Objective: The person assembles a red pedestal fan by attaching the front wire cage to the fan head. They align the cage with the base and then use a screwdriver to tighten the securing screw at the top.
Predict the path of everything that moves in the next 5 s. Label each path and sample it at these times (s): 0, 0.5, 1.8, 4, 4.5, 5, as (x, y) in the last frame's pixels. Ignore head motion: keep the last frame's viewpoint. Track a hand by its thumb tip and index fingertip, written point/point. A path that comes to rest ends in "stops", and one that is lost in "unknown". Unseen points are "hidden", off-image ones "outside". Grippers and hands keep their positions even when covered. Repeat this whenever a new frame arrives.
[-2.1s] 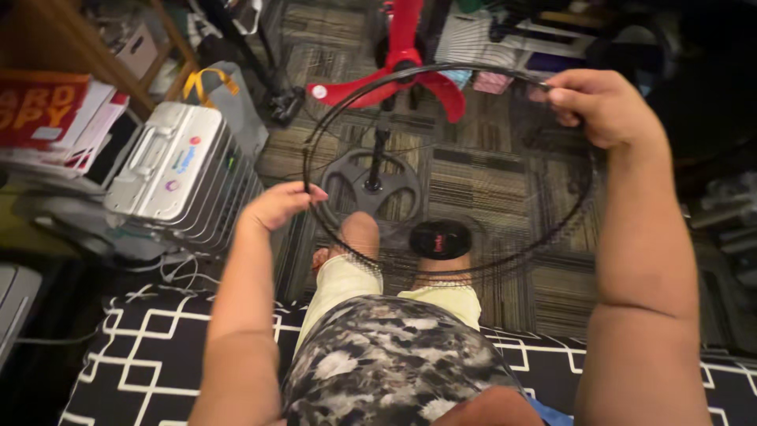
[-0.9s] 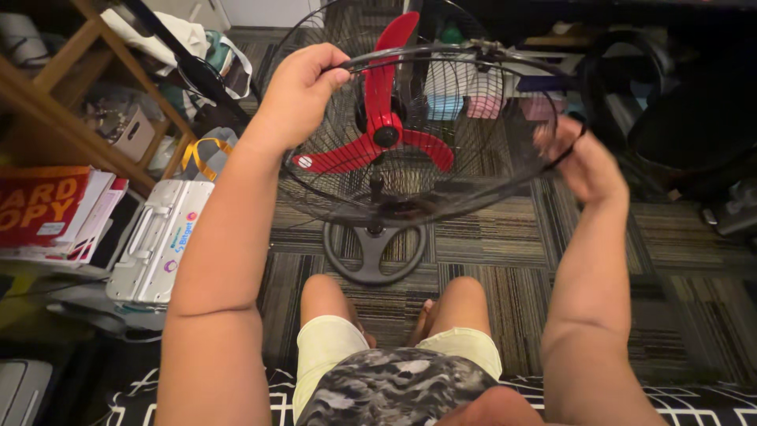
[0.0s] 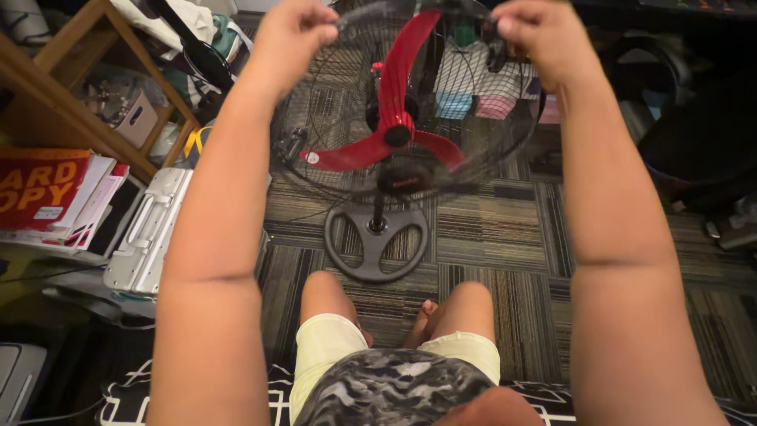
front wire fan cage with black badge: (406, 130) (404, 109) (400, 120) (338, 241) stops
black fan cage rim ring: (406, 101) (404, 83) (398, 87) (410, 109) (413, 110) (404, 102)
left hand: (333, 36)/(332, 23) outside (321, 24)/(319, 13) unknown

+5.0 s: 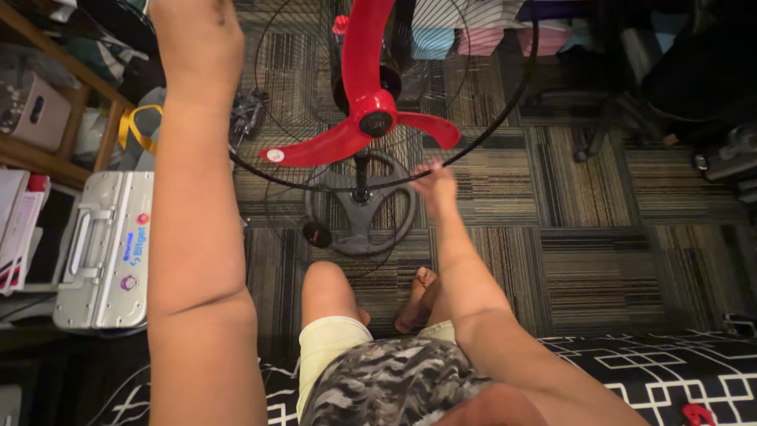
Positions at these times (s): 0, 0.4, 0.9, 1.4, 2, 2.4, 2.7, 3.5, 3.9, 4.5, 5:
black fan cage rim ring: (376, 59) (369, 55) (359, 52) (366, 55) (357, 55) (357, 52) (364, 48) stops
left hand: outside/(219, 3) outside outside outside outside (219, 3)/outside outside (204, 3)/outside outside outside (193, 48)/(181, 20)
right hand: (436, 164)/(430, 160) (521, 81)/(522, 68) (526, 61)/(523, 56) (527, 53)/(531, 29) (526, 56)/(519, 45) (521, 64)/(524, 49) (524, 58)/(527, 45) (528, 57)/(527, 47) (528, 52)/(525, 43) stops

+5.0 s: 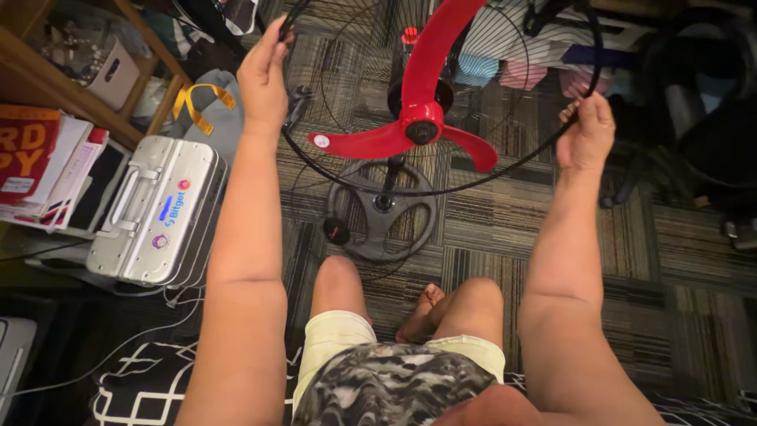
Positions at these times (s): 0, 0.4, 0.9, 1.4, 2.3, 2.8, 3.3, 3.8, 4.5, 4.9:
black fan cage rim ring: (435, 69) (435, 72) (430, 74) (430, 72) (428, 71) (419, 66) (416, 73) (426, 70) stops
left hand: (282, 39)/(279, 13) (272, 46)/(265, 18) (272, 41)/(279, 30) (269, 46)/(278, 35) (268, 81)/(264, 71) (266, 78)/(261, 73) (268, 79)/(265, 76) (272, 75)/(270, 61) (279, 129)/(265, 91) (308, 159)/(306, 151)
right hand: (589, 98)/(585, 90) (592, 97)/(587, 90) (589, 89)/(581, 86) (590, 88)/(582, 84) (586, 93)/(581, 85) (569, 105)/(573, 93) (463, 192)/(466, 175) (468, 189)/(472, 180) stops

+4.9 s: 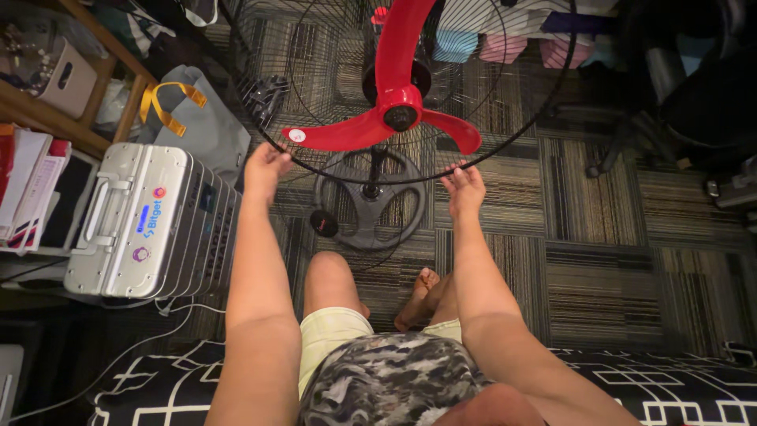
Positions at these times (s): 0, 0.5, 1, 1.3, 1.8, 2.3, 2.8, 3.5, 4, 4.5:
left hand: (286, 155)/(283, 146) (283, 154)/(274, 144) (268, 141)/(268, 142) (266, 137)/(264, 145) (243, 112)/(241, 110) (231, 50)/(224, 50) (229, 33)/(217, 34) outside outside unknown
right hand: (457, 168)/(461, 160) (465, 165)/(465, 157) (524, 138)/(525, 128) (524, 131)/(524, 134) (524, 128)/(523, 127) (558, 83)/(561, 72) (568, 54)/(572, 51) (571, 46)/(575, 39) (551, 51)/(574, 24) (559, 63)/(582, 37)

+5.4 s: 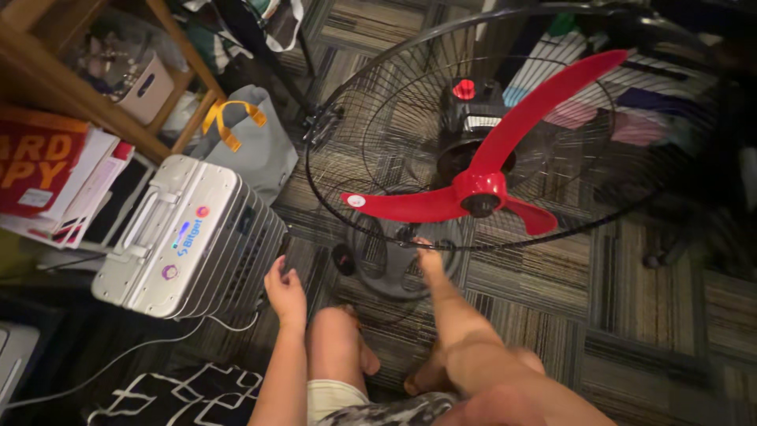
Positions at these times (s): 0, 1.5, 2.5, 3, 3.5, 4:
front wire fan cage with black badge: (351, 251) (531, 399) (469, 316) (470, 331) (540, 303) (559, 274)
left hand: (293, 270)/(282, 255) (297, 246)/(309, 240) (293, 186)/(299, 185) (274, 188)/(282, 208) (309, 164)/(313, 187) (312, 142)/(317, 166)
right hand: (412, 236)/(409, 231) (687, 319)/(675, 306) (698, 248)/(679, 227) (676, 265)/(638, 250) (673, 245)/(667, 228) (709, 210)/(722, 188)

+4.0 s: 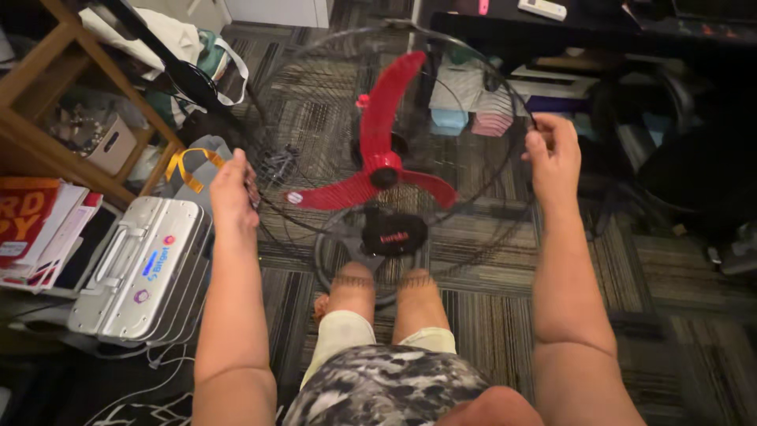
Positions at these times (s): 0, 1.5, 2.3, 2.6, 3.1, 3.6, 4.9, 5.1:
front wire fan cage with black badge: (393, 178) (386, 182) (409, 171) (401, 173) (390, 175) (387, 174) (388, 168) (383, 164)
left hand: (238, 153)/(246, 173) (249, 149)/(256, 168) (320, 237)/(321, 235) (353, 230)/(355, 226) (356, 237)/(359, 234) (364, 245)/(359, 238) stops
right hand: (527, 134)/(533, 118) (461, 87)/(467, 57) (569, 118)/(555, 140) (565, 119)/(551, 142) (540, 116)/(529, 137) (532, 119)/(520, 134) (524, 128)/(518, 113) (520, 125)/(516, 116)

